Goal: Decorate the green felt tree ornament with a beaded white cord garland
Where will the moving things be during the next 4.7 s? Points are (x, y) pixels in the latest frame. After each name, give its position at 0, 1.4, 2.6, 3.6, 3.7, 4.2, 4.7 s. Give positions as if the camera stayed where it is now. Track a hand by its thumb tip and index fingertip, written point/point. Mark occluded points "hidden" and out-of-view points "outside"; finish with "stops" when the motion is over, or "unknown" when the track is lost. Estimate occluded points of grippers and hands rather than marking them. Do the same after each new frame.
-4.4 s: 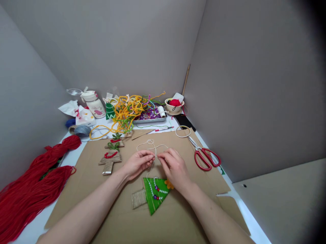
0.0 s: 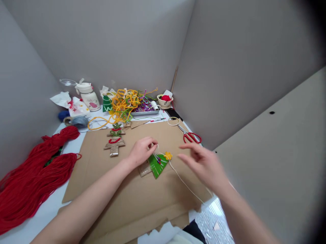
green felt tree ornament: (157, 164) (156, 164) (162, 134) (158, 135) (158, 135) (159, 139) (160, 141)
white cord: (183, 182) (168, 172) (162, 147) (165, 168) (167, 171) stops
left hand: (156, 146)/(157, 146) (149, 158)/(151, 154) (159, 141)/(154, 138) unknown
right hand: (174, 155)/(175, 148) (167, 155)/(166, 161) (168, 148)/(167, 154) (152, 130)/(151, 133) (155, 126)/(154, 129) (149, 123)/(150, 127) (145, 126)/(147, 130)

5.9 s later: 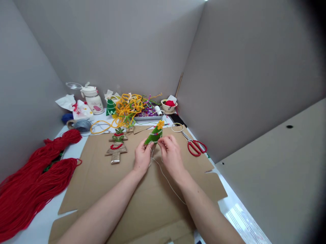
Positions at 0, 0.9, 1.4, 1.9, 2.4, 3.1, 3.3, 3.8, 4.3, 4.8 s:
green felt tree ornament: (154, 136) (156, 137) (156, 137) (157, 137) (158, 137) (161, 139) (161, 138) (161, 138) (157, 145) (165, 148)
white cord: (167, 180) (166, 175) (166, 175) (167, 175) (167, 175) (170, 181) (170, 181) (171, 183) (173, 189) (168, 174)
left hand: (154, 142)/(152, 137) (155, 143)/(154, 138) (155, 143)/(150, 139) (155, 144)/(152, 140) (153, 145)/(155, 141) (155, 147)/(158, 142) (154, 147)/(156, 142) (155, 147)/(158, 141) (155, 148)/(159, 143) (156, 149)/(161, 146)
right hand: (162, 142)/(158, 143) (159, 143)/(156, 144) (159, 143)/(156, 144) (159, 143)/(156, 144) (161, 144)/(157, 145) (159, 143)/(162, 144) (158, 143)/(163, 143) (160, 144)/(158, 147) (156, 139)/(157, 142) (151, 116)/(153, 121)

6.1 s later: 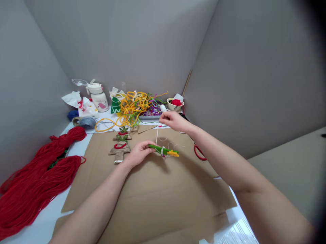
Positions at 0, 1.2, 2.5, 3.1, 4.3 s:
green felt tree ornament: (161, 150) (160, 150) (161, 150) (162, 151) (156, 139)
white cord: (157, 133) (158, 139) (158, 132) (157, 134) (171, 133)
left hand: (156, 151)/(158, 148) (154, 151)/(155, 143) (155, 152)/(156, 144) (157, 154)/(158, 145) (151, 140)/(151, 138)
right hand: (160, 121)/(162, 123) (164, 137)/(160, 134) (159, 126)/(160, 129) (157, 128)/(158, 130) (163, 140)/(161, 142)

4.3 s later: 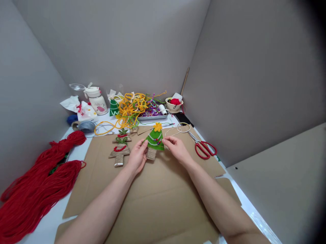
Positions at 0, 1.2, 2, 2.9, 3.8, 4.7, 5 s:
left hand: (150, 141)/(150, 140) (150, 142)/(151, 140) (155, 146)/(153, 139) (156, 146)/(152, 138) (147, 140)/(149, 138) stops

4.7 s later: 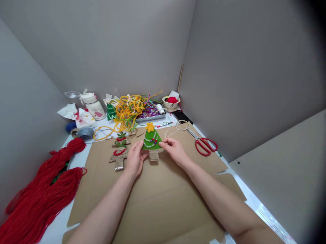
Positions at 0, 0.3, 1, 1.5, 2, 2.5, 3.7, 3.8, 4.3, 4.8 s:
green felt tree ornament: (152, 140) (153, 139) (154, 139) (158, 143) (164, 156) (163, 170) (164, 173) (165, 174) (156, 149) (151, 159)
white cord: (169, 131) (169, 131) (170, 131) (171, 130) (170, 131) (166, 136) (161, 152) (160, 151) (161, 143) (170, 153)
left hand: (144, 142)/(145, 143) (142, 141)/(145, 142) (146, 144)/(146, 143) (150, 147)/(150, 147) (154, 153)/(155, 153) (155, 156)/(157, 157) (155, 160)/(157, 160) (156, 161)/(158, 161) (152, 159)/(155, 154) (155, 176)/(155, 172)
right hand: (160, 143)/(161, 146) (161, 142)/(162, 145) (162, 142)/(163, 145) (162, 143)/(160, 138) (161, 151)/(157, 149) (161, 153)/(157, 150) (164, 149)/(164, 151) (164, 145)/(164, 148) (163, 141)/(166, 144) (166, 179)/(166, 180)

